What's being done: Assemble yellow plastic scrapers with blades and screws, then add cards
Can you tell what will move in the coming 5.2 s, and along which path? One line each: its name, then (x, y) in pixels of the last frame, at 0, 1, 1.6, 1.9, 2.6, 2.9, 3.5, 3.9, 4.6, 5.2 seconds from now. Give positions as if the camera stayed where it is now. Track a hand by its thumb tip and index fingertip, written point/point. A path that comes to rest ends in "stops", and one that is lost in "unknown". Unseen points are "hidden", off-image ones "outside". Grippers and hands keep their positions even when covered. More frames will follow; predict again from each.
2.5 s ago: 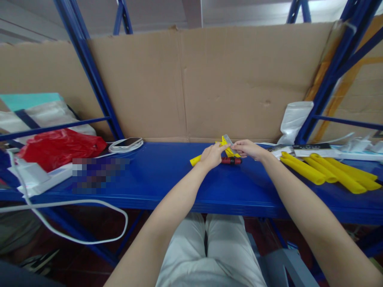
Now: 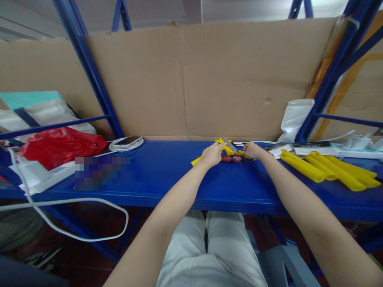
yellow plastic clamp plate: (242, 154) (234, 143) (232, 146) (232, 147) (231, 147) (230, 147) (231, 148) stops
left hand: (221, 152)/(226, 143) (222, 153)/(227, 141) (225, 153)/(228, 144) (224, 152)/(229, 145) (223, 154)/(229, 147) (223, 153)/(228, 147) (224, 154)/(229, 148) stops
right hand: (243, 154)/(242, 152) (231, 137)/(234, 140) (230, 140)/(232, 142) (229, 139)/(235, 142) (236, 144)/(235, 146) (252, 149)/(249, 145) (249, 150)/(247, 150) (249, 150)/(246, 150) (242, 152)/(240, 153) (240, 141)/(237, 144)

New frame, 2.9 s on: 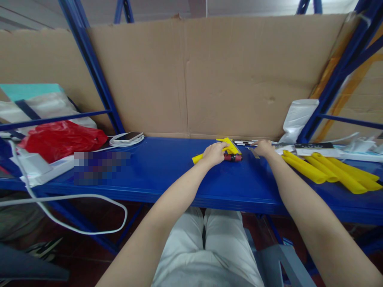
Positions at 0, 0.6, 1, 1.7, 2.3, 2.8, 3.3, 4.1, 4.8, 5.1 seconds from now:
right hand: (253, 148)/(250, 145) (250, 149)/(248, 150) (250, 150)/(246, 149) (243, 151)/(241, 152) (241, 140)/(238, 143) (231, 142)/(230, 144) (234, 144)/(228, 146) (231, 143)/(230, 147) (228, 145)/(227, 147) (246, 141)/(242, 142)

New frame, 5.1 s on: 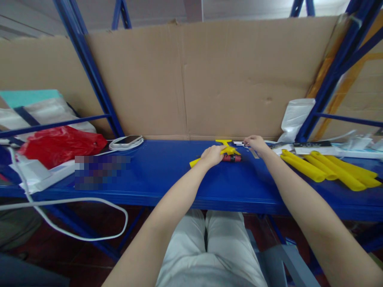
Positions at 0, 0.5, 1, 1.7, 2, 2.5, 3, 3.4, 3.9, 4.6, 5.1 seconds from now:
yellow plastic clamp plate: (229, 150) (229, 151) (228, 147) (220, 136) (220, 137) (219, 138) (209, 139) (208, 140) (206, 143) stops
red and black screwdriver: (227, 158) (227, 158) (227, 158) (227, 158) (227, 158) (227, 158) (225, 158) (228, 143) (239, 134) stops
left hand: (223, 154)/(227, 147) (223, 156)/(228, 149) (223, 152)/(228, 145) (224, 145)/(223, 144) (224, 146)/(223, 145) (224, 147)/(223, 145) (214, 145)/(213, 144) (213, 145)/(213, 144) (211, 149)/(211, 147) stops
right hand: (245, 141)/(241, 143) (250, 152)/(248, 152) (246, 146)/(243, 148) (228, 138)/(229, 140) (228, 141)/(228, 142) (227, 141)/(228, 137) (229, 164)/(231, 161) (232, 138)/(233, 141) (249, 120)/(249, 126) (251, 119)/(251, 125) (251, 119)/(252, 126)

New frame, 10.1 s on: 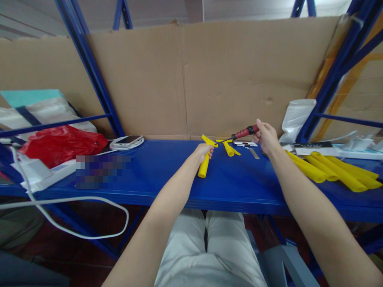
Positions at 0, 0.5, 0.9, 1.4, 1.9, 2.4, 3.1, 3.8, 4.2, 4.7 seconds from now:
yellow plastic scraper body: (205, 157) (205, 157) (205, 157) (206, 157) (206, 157) (207, 156) (207, 156) (207, 157) (214, 156) (214, 156)
yellow plastic clamp plate: (209, 141) (209, 141) (209, 141) (208, 141) (208, 140) (208, 140) (208, 140) (209, 140) (223, 143) (224, 143)
red and black screwdriver: (242, 133) (241, 132) (241, 132) (237, 139) (221, 156) stops
left hand: (214, 148)/(214, 146) (214, 149)/(213, 146) (214, 148)/(213, 147) (212, 147)/(212, 145) (213, 147)/(212, 145) (213, 147)/(213, 145) (213, 147)/(212, 145) (215, 146)/(216, 144) (221, 153)/(222, 141) (221, 154)/(224, 143)
right hand: (257, 117)/(259, 126) (253, 121)/(258, 125) (250, 122)/(256, 126) (245, 124)/(252, 129) (229, 161)/(232, 155) (250, 140)/(246, 135) (249, 149)/(246, 147) (245, 150)/(243, 150) (242, 153)/(240, 154) (242, 154)/(240, 155)

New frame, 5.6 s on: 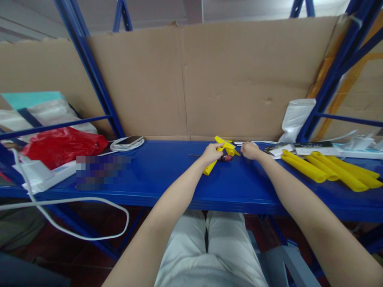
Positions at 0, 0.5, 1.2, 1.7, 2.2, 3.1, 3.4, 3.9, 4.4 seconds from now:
yellow plastic clamp plate: (224, 143) (223, 142) (222, 141) (223, 143) (225, 138) (216, 139) (216, 139) (218, 140) (228, 144)
left hand: (221, 154)/(224, 143) (219, 154)/(224, 143) (219, 151)/(223, 141) (221, 152)/(227, 144) (218, 150)/(228, 137) (214, 149)/(216, 135) (214, 149)/(216, 135) (218, 151)/(217, 136) (227, 153)/(226, 138)
right hand: (244, 151)/(241, 153) (231, 143)/(229, 145) (233, 143)/(226, 140) (232, 143)/(230, 145) (252, 148)/(246, 144) (249, 150)/(246, 150) (249, 150)/(245, 150) (248, 150)/(244, 151) (243, 148)/(241, 149)

